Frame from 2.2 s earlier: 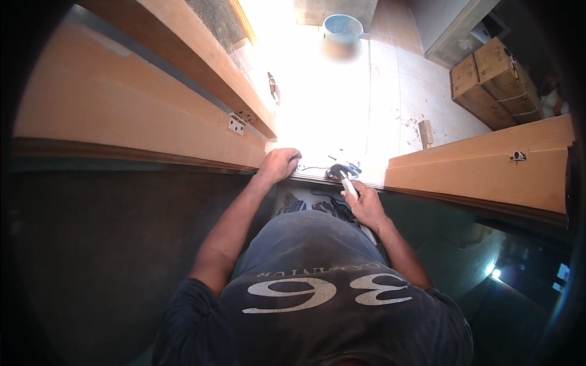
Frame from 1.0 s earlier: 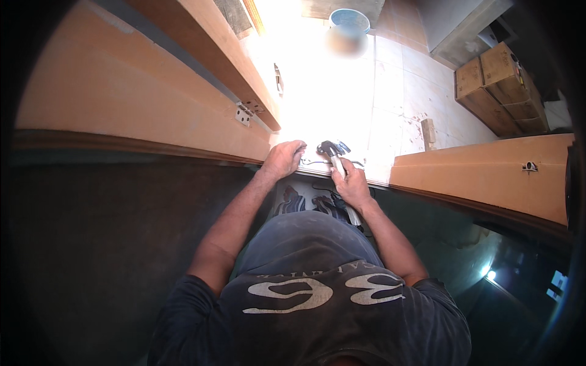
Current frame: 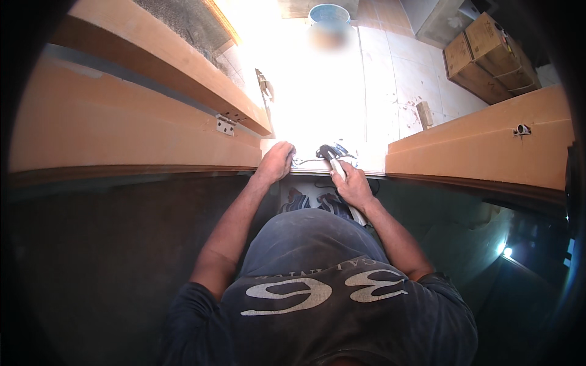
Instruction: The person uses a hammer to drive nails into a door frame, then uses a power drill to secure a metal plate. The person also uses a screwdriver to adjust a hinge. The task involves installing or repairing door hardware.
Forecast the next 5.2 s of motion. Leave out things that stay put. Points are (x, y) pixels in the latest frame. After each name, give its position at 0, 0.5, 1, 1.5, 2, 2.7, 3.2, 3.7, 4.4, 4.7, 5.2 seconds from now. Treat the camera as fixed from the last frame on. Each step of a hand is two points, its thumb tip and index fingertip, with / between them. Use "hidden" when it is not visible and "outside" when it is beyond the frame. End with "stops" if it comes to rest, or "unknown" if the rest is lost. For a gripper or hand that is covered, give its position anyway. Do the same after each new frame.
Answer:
claw hammer with pale wooden handle: (339, 171) (337, 170) (337, 170) (324, 167) (323, 168) (330, 168) (339, 171) (352, 170) (366, 180) (367, 180) (364, 176)
left hand: (293, 154)/(292, 152) (296, 154)/(293, 153) (293, 153)/(292, 153) (294, 152)/(294, 150) (294, 152)/(293, 151) (294, 152)/(293, 151) (286, 149)/(289, 147) (285, 147)/(287, 143) (296, 153)/(296, 151) (291, 143)/(290, 140) (279, 186)/(279, 183)
right hand: (334, 173)/(336, 165) (333, 173)/(335, 168) (333, 172)/(336, 167) (320, 170)/(323, 163) (320, 172)/(322, 164) (325, 172)/(328, 166) (334, 172)/(336, 164) (346, 172)/(346, 168) (361, 182)/(362, 176) stops

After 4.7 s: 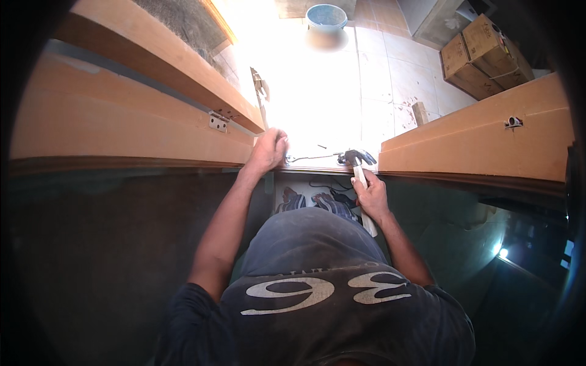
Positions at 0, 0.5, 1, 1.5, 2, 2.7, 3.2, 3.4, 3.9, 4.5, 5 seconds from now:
claw hammer with pale wooden handle: (361, 178) (357, 175) (351, 173) (359, 180) (358, 179) (358, 178) (358, 178) (358, 177) (356, 176) (353, 174) (336, 169)
left hand: (284, 141)/(284, 139) (273, 184)/(272, 181) (278, 171)/(277, 169) (282, 151)/(282, 148) (284, 152)/(283, 150) (285, 153)/(285, 149) (285, 152)/(286, 149) (286, 153)/(288, 149) (286, 154)/(288, 149) (282, 153)/(288, 147) (280, 151)/(282, 140)
right hand: (355, 180)/(356, 176) (351, 179)/(353, 173) (346, 179)/(347, 173) (353, 183)/(354, 177) (353, 181)/(353, 177) (353, 182)/(354, 171) (353, 183)/(354, 169) (353, 182)/(353, 169) (351, 181)/(352, 171) (349, 179)/(350, 170) (330, 172)/(330, 166)

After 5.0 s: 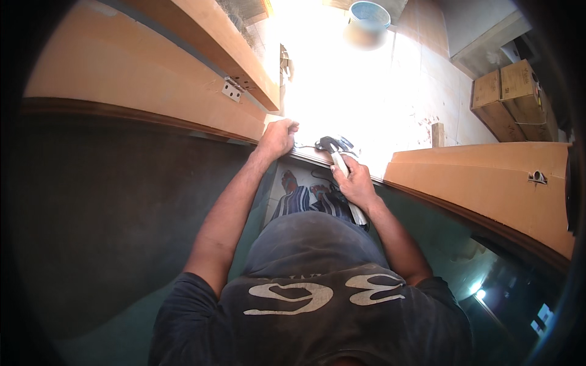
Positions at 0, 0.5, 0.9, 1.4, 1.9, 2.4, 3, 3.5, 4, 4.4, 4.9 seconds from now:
claw hammer with pale wooden handle: (342, 166) (323, 153) (331, 144) (316, 148) (324, 144) (328, 157) (321, 159) (321, 158) (322, 152) (321, 152) (327, 149)
left hand: (290, 133)/(295, 123) (262, 151)/(265, 142) (269, 171)/(271, 162) (287, 165)/(287, 148) (287, 169)/(293, 151) stops
right hand: (335, 168)/(336, 161) (315, 152)/(318, 142) (325, 145)/(327, 134) (311, 150)/(315, 143) (317, 147)/(320, 135) (320, 162)/(326, 161) (316, 163)/(324, 160) (315, 162)/(324, 162) (319, 159)/(328, 158) stops

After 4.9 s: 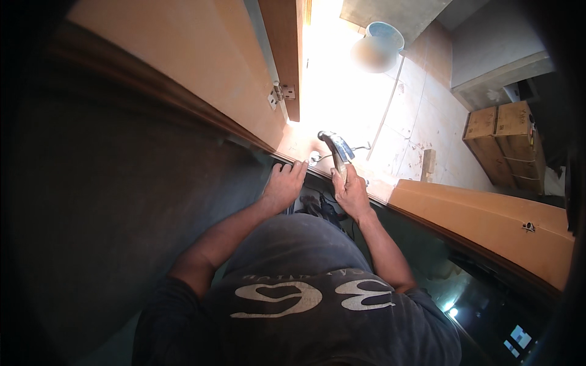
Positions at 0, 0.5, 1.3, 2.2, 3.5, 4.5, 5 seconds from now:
claw hammer with pale wooden handle: (342, 168) (339, 170) (363, 172) (388, 202) (337, 174) (354, 170) (360, 183)
metal window stay hook: (347, 151) (347, 151) (331, 152) (355, 176) (346, 162) stops
left hand: (297, 181)/(305, 162) (297, 182)/(305, 162) (318, 168)/(317, 155) (331, 170)/(334, 165) (312, 166)/(308, 158) (310, 168)/(306, 162) (293, 149)/(295, 142)
right hand: (333, 174)/(340, 174) (330, 175)/(337, 174) (353, 181)/(356, 182) (376, 206)/(377, 209) (334, 180)/(339, 176) (349, 177)/(353, 173) (355, 190)/(361, 188)

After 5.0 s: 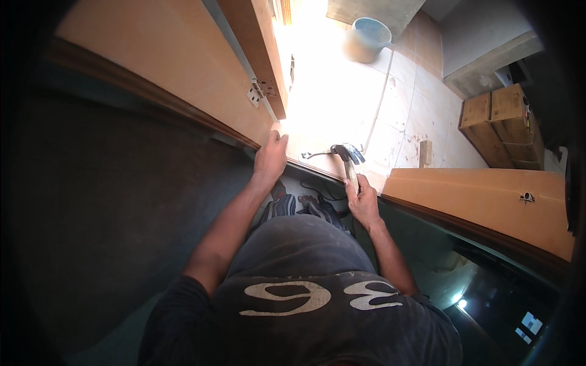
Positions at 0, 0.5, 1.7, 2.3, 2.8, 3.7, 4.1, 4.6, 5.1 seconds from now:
claw hammer with pale wooden handle: (352, 175) (354, 178) (329, 182) (330, 183) (328, 182) (331, 182) (330, 181) (328, 182) (336, 180)
left hand: (283, 146)/(285, 139) (284, 143)/(284, 139) (291, 162)/(294, 159) (293, 164)/(294, 160) stops
right hand: (347, 182)/(353, 180) (348, 185)/(353, 182) (327, 188)/(330, 182) (327, 189)/(331, 183) (326, 188)/(332, 185) (327, 188)/(332, 185) (326, 189)/(331, 185) (326, 189)/(332, 188) (330, 187)/(336, 184)

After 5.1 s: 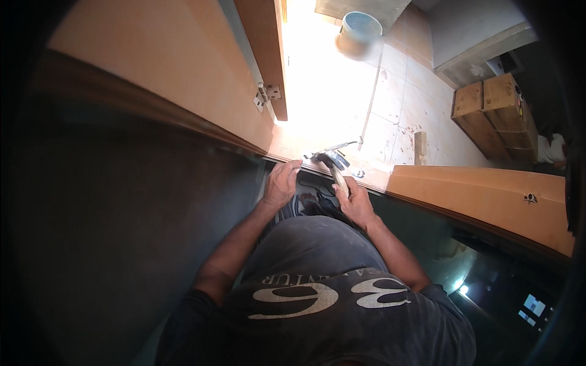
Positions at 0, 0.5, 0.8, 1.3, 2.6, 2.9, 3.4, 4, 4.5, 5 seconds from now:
claw hammer with pale wooden handle: (340, 180) (331, 172) (331, 172) (331, 171) (331, 170) (331, 169) (330, 180) (328, 183) (356, 186) (323, 189)
left hand: (295, 171)/(298, 164) (297, 171)/(299, 165) (292, 167)/(292, 162) (295, 166)/(292, 163) (301, 163)/(300, 160) (302, 163)/(300, 160) (301, 166)/(299, 160) (301, 165)/(299, 159) (302, 167)/(297, 159) (274, 205)/(271, 198)
right hand: (335, 187)/(340, 184) (329, 180)/(335, 175) (329, 179)/(336, 174) (329, 178)/(337, 174) (330, 178)/(336, 173) (330, 177)/(337, 174) (330, 190)/(337, 185) (328, 192)/(336, 188) (352, 193)/(355, 186) (326, 197)/(329, 185)

